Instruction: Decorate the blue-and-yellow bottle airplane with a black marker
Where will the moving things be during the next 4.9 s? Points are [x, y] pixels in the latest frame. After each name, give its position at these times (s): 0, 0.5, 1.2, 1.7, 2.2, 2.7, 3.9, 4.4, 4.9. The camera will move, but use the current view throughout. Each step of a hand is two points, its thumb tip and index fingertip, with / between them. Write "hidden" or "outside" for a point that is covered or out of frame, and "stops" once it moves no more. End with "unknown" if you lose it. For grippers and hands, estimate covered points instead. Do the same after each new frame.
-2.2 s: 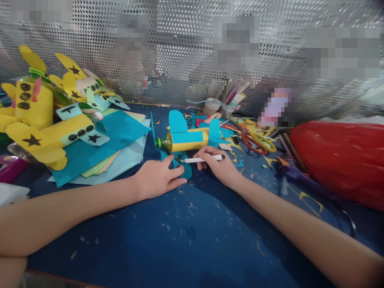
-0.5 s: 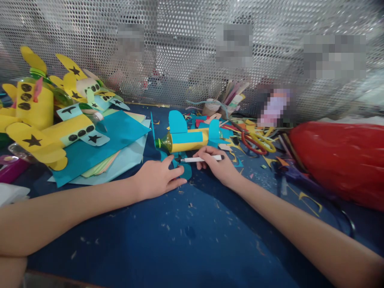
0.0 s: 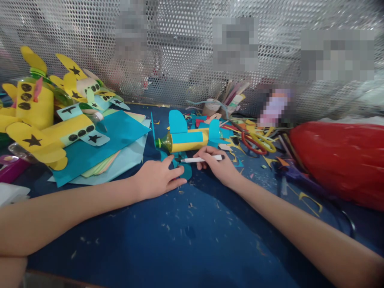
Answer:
left hand: [184, 181]/[178, 170] [184, 181]/[178, 170] [185, 181]/[178, 170] [184, 180]/[178, 170] [185, 180]/[178, 170] [184, 180]/[178, 170] [185, 181]/[178, 170] [184, 180]/[178, 170] [178, 173]/[173, 163]

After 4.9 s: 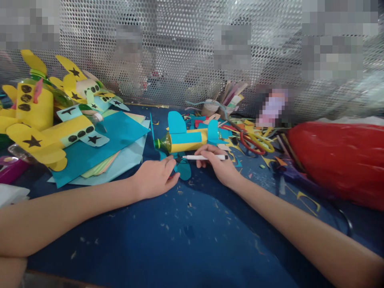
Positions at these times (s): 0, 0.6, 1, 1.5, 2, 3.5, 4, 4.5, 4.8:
right hand: [198, 150]/[196, 157] [192, 156]/[196, 161] [191, 156]/[196, 162] [191, 157]/[196, 163] [191, 157]/[196, 163] [193, 156]/[197, 161] [193, 156]/[196, 161] [197, 150]/[202, 158] [195, 151]/[200, 159]

